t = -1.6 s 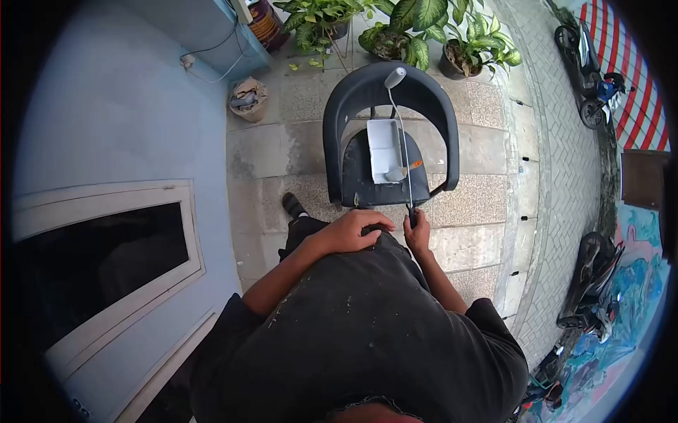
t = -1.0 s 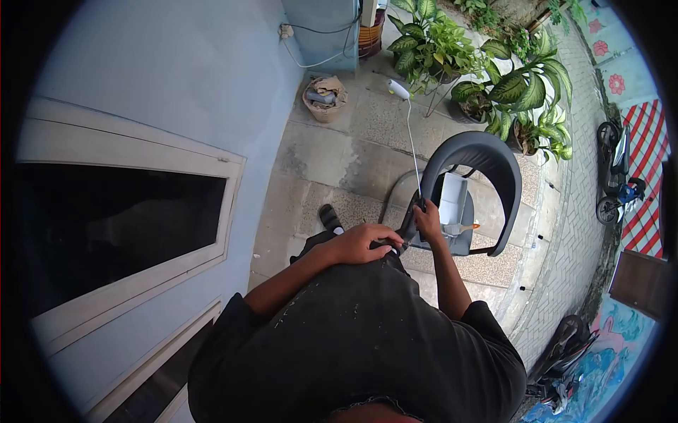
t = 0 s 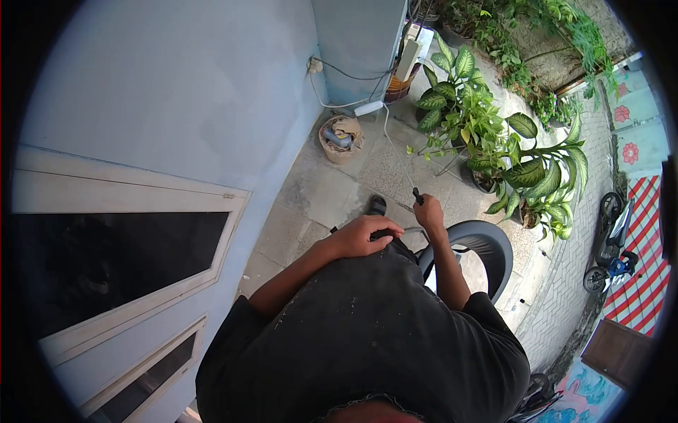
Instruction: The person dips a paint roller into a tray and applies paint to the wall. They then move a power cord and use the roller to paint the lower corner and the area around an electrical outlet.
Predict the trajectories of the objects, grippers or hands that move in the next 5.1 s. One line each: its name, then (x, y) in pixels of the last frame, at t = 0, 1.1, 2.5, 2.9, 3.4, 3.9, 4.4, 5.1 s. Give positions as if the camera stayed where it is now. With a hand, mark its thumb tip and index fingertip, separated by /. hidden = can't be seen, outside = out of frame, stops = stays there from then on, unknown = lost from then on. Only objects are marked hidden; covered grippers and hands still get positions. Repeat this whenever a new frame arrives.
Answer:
long-handled paint roller: (393, 148) (326, 97) (322, 72) (328, 56) (337, 36) (329, 73) (333, 67) (329, 59)
left hand: (389, 239)/(400, 232) (358, 106)/(364, 100) (344, 61)/(349, 57) (346, 60)/(352, 56) (351, 60)/(357, 56) (360, 58)/(365, 56) (355, 61)/(360, 58) (338, 73)/(346, 71)
right hand: (419, 203)/(421, 203) (348, 114)/(350, 116) (342, 85)/(347, 85) (359, 66)/(363, 67) (379, 45)/(377, 49) (350, 84)/(353, 85) (371, 80)/(373, 81) (362, 84)/(366, 86)

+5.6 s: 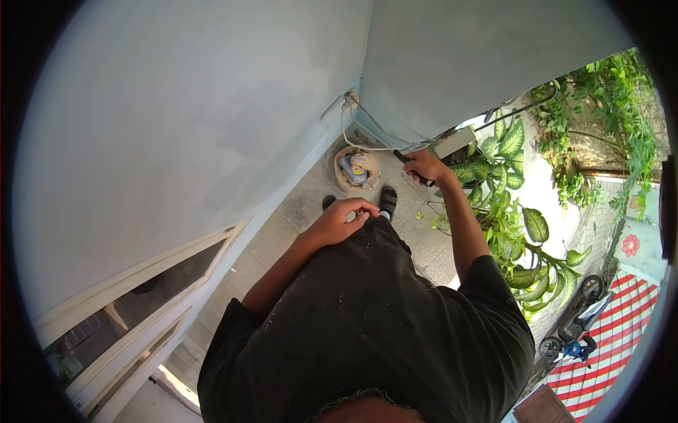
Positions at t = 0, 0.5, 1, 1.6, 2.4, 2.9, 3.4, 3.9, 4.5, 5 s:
long-handled paint roller: (373, 134) (382, 133) (378, 133) (359, 153) (347, 149) (363, 170) (400, 185) (413, 184) (417, 188) (419, 196)
left hand: (367, 216)/(376, 210) (391, 208)/(399, 203) (394, 206)/(401, 200) (392, 210)/(399, 204) (376, 217)/(384, 211) (352, 207)/(356, 204) (343, 165)/(339, 158) (359, 134)/(348, 128) (351, 129)/(340, 122) (351, 140)/(344, 138)
right hand: (405, 169)/(407, 171) (416, 163)/(415, 165) (412, 160)/(405, 158) (384, 180)/(389, 184) (354, 176)/(358, 177) (389, 196)/(392, 195) (424, 219)/(427, 220) (442, 220)/(444, 220) (447, 225)/(446, 225) (448, 229)/(449, 230)

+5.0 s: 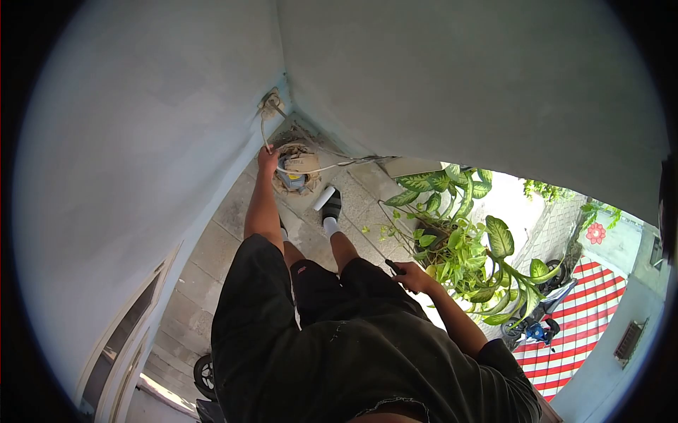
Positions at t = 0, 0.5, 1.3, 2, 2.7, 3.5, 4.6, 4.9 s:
long-handled paint roller: (360, 234) (363, 239) (353, 230) (308, 198) (292, 164) (298, 170) (280, 193) (285, 178)
white power cord: (286, 171) (289, 181) (296, 193) (302, 187) (303, 179) (317, 174) stops
left hand: (279, 149)/(271, 146) (282, 166)/(276, 160) (288, 187)/(287, 185) (296, 180)/(299, 178) (301, 174)/(302, 170) (312, 167)/(313, 164) stops
right hand: (395, 279)/(396, 277) (396, 285)/(395, 282) (380, 272)/(383, 273) (337, 237)/(337, 226) (327, 203)/(329, 202) (348, 223)/(344, 210) (301, 247)/(305, 251) (312, 232)/(318, 238)

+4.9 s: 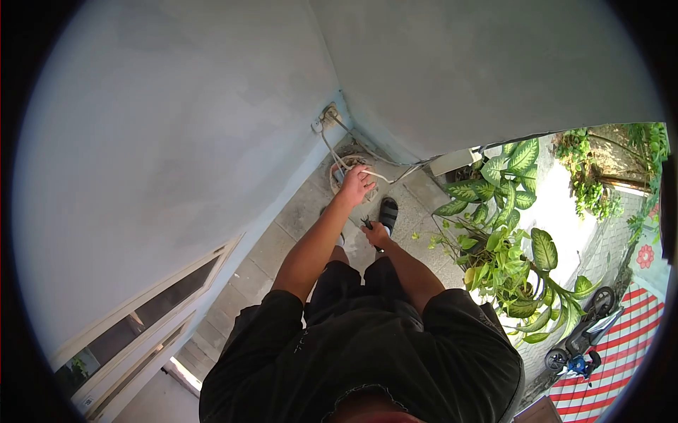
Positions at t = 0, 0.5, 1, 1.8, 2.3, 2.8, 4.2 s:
long-handled paint roller: (341, 178) (340, 176) (337, 175) (331, 179) (328, 185) (329, 181) (340, 188)
right hand: (362, 227)/(367, 233) (361, 226)/(365, 229) (355, 228)/(359, 232) (351, 232)/(354, 234) (351, 237)/(355, 239) (354, 237)/(359, 240) (378, 239)/(381, 230)

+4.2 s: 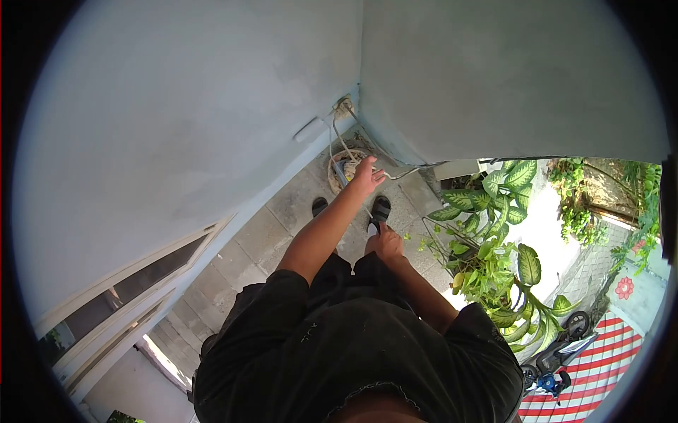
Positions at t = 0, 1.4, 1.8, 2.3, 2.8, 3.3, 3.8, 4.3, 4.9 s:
long-handled paint roller: (346, 179) (356, 161) (357, 161) (357, 161) (353, 164) (352, 167) (352, 165) (354, 163) (356, 161)
right hand: (378, 234)/(381, 225) (382, 196)/(383, 192) (389, 201)/(390, 197) (389, 198)/(389, 192) (384, 202)/(386, 197) (380, 210)/(380, 205) (380, 214)/(382, 205) (378, 214)/(381, 210) (381, 209)/(384, 210)

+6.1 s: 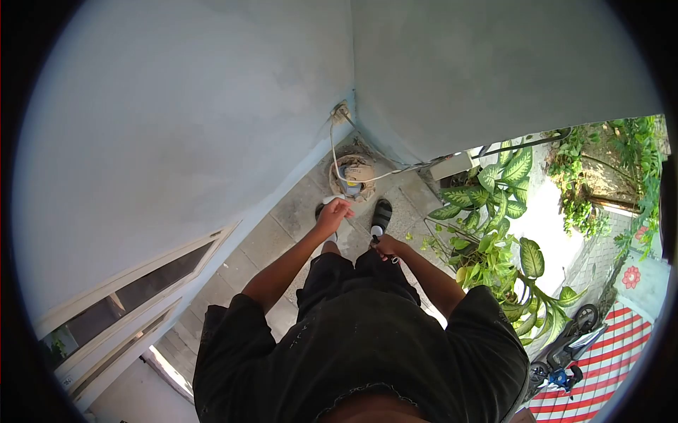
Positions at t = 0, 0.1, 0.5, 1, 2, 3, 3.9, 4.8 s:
long-handled paint roller: (355, 222) (354, 224) (338, 217) (331, 179) (326, 165) (320, 173) (329, 162) (335, 165)
left hand: (347, 209)/(350, 204) (345, 228)/(349, 227) (367, 253)/(370, 250) (341, 252)/(345, 249) (329, 245)/(333, 242) (331, 242)/(335, 239) (331, 242)/(334, 238) (336, 235)/(340, 233)
right hand: (374, 247)/(375, 249) (376, 251)/(376, 251) (359, 244)/(356, 247) (362, 218)/(362, 208) (342, 188)/(344, 183) (330, 195)/(334, 194) (343, 185)/(343, 176) (364, 196)/(360, 182)

